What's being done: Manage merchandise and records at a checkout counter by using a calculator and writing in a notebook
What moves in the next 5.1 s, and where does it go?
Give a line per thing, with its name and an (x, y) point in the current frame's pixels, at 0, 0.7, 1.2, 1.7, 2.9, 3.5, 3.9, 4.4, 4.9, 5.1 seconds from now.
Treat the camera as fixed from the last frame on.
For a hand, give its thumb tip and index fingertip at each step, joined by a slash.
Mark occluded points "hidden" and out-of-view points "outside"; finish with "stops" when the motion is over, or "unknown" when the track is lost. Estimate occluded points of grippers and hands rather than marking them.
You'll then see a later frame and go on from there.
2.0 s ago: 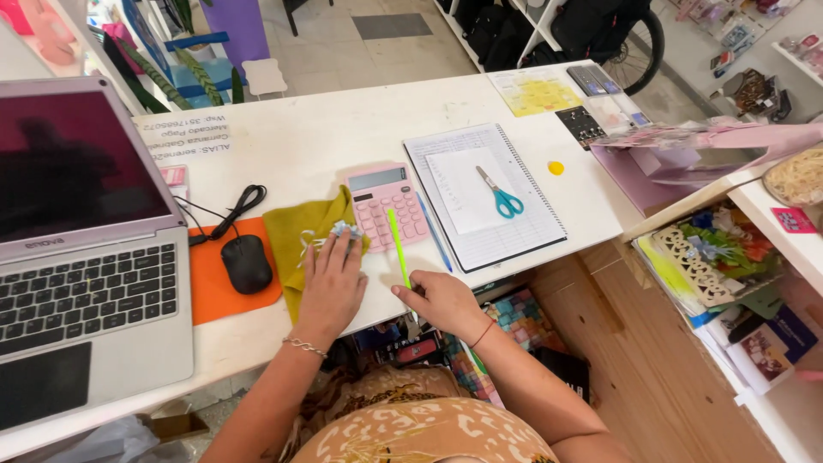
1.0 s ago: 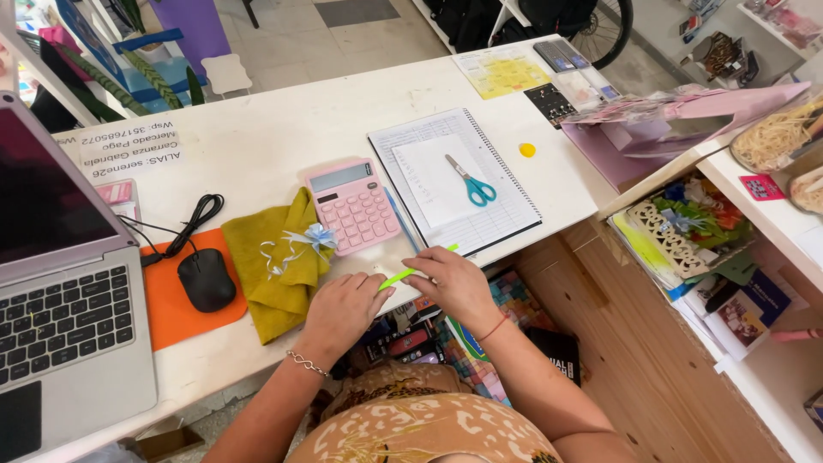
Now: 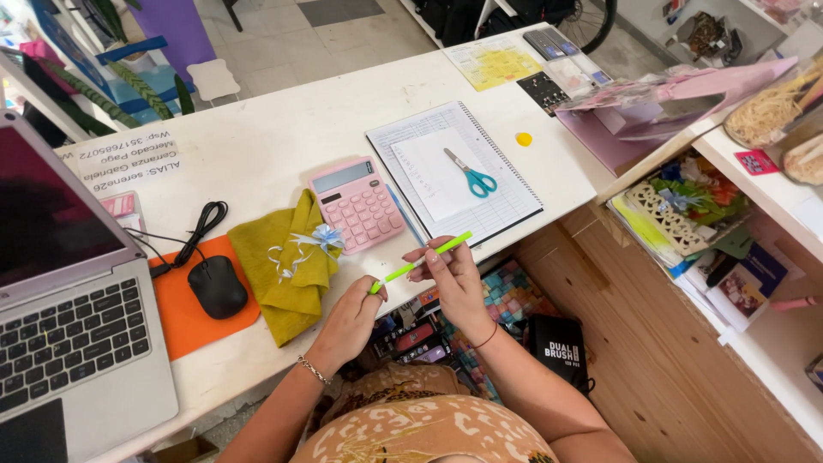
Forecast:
neon green pen: (420, 261) (511, 321) (736, 438) outside outside hidden hidden hidden hidden hidden
left hand: (374, 296)/(385, 299) (498, 328)/(495, 327) (705, 442)/(695, 431) outside (808, 431)/(816, 428) outside outside (756, 396)/(776, 369) (524, 321)/(524, 308) (436, 305)/(434, 298)
right hand: (434, 254)/(431, 245) (515, 320)/(519, 317) (752, 444)/(788, 422) outside outside outside outside (804, 435)/(801, 417) (554, 332)/(549, 324) (450, 308)/(446, 300)

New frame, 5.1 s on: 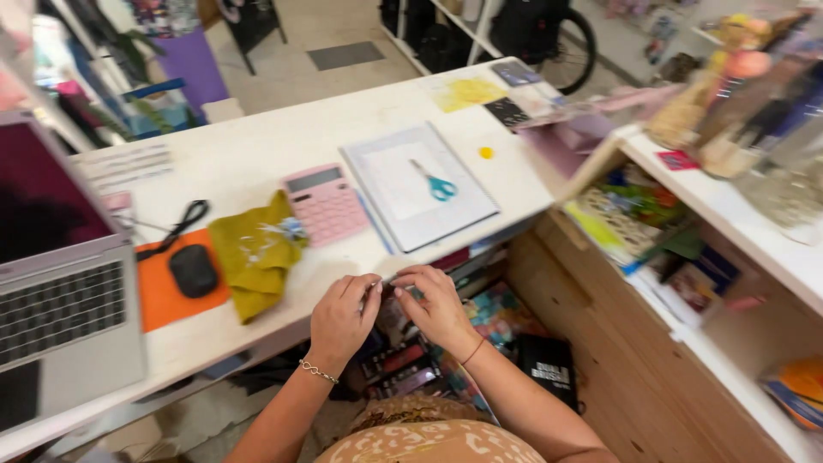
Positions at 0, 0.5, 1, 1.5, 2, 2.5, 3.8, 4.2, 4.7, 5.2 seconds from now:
light blue ribbon bow: (291, 229) (290, 225) (444, 219) (638, 244) hidden hidden hidden hidden hidden hidden
olive yellow cloth: (256, 256) (256, 256) (256, 256) (256, 256) (256, 256) (256, 256) (347, 210) (391, 234) (334, 237) (282, 248)
left hand: (379, 287)/(378, 280) (261, 250)/(259, 236) (418, 246)/(420, 225) (595, 251)/(599, 245) (631, 227)/(641, 213) (579, 236)/(584, 226) (321, 245)/(310, 219) (334, 250)/(332, 233) (289, 209)/(297, 212) (220, 207)/(214, 196)
right hand: (395, 291)/(391, 284) (306, 248)/(301, 235) (442, 249)/(448, 241) (615, 262)/(634, 254) (663, 250)/(664, 232) (590, 244)/(579, 235) (333, 225)/(352, 193) (384, 215)/(388, 210) (379, 228)/(390, 195) (343, 254)/(333, 230)

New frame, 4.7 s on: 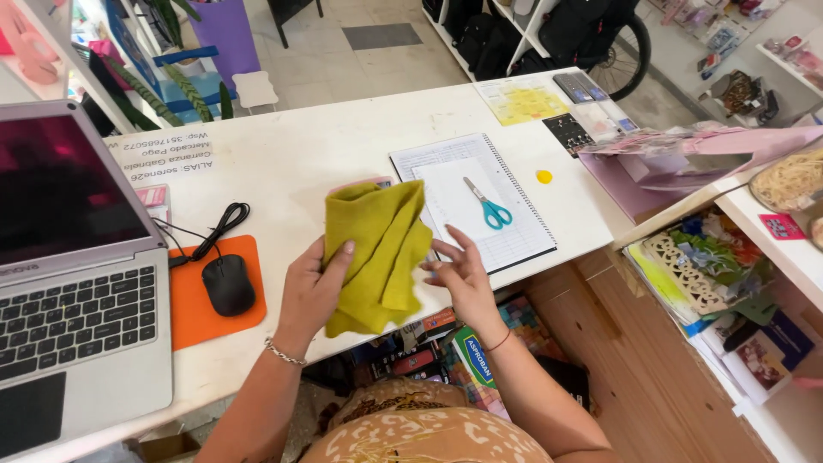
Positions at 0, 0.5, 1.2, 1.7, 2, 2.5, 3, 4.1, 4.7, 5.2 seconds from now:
olive yellow cloth: (375, 255) (320, 260) (292, 256) stops
pink calculator: (375, 183) (375, 183) (369, 222) (384, 223) (440, 236) (739, 376) outside outside stops
blue ballpoint pen: (429, 250) (429, 250) (429, 250) (429, 250) (429, 250) (429, 250) (429, 250) (429, 250) (418, 240) (423, 228)
left hand: (350, 244)/(355, 245) (278, 239)/(268, 220) (345, 264)/(337, 244) (351, 271)/(333, 225) (429, 296)/(395, 212) (679, 435)/(683, 325) outside (798, 453)/(797, 405) (428, 252)/(414, 257) (434, 237)/(414, 240)
right hand: (438, 265)/(450, 227) (394, 289)/(385, 260) (387, 187)/(394, 165) (412, 180)/(415, 165) (488, 202)/(493, 191) (757, 415)/outside outside outside (490, 295)/(492, 282) (488, 260)/(495, 242)

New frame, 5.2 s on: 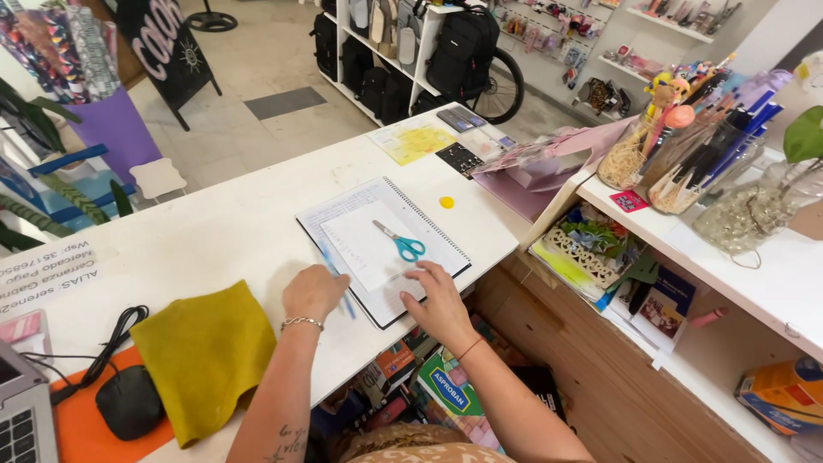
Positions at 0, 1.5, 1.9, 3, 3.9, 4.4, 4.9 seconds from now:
blue ballpoint pen: (337, 280) (385, 291) (430, 317) outside outside outside outside
spiral notebook with loose sheet: (383, 250) (393, 284) (430, 307) outside outside outside outside
teal scissors: (403, 243) (411, 282) (454, 306) outside outside outside outside
left hand: (349, 286)/(333, 294) (354, 285)/(334, 267) (394, 304)/(372, 277) outside outside outside outside
right hand: (403, 295)/(406, 276) (452, 315)/(455, 300) (500, 349)/(507, 319) outside unknown

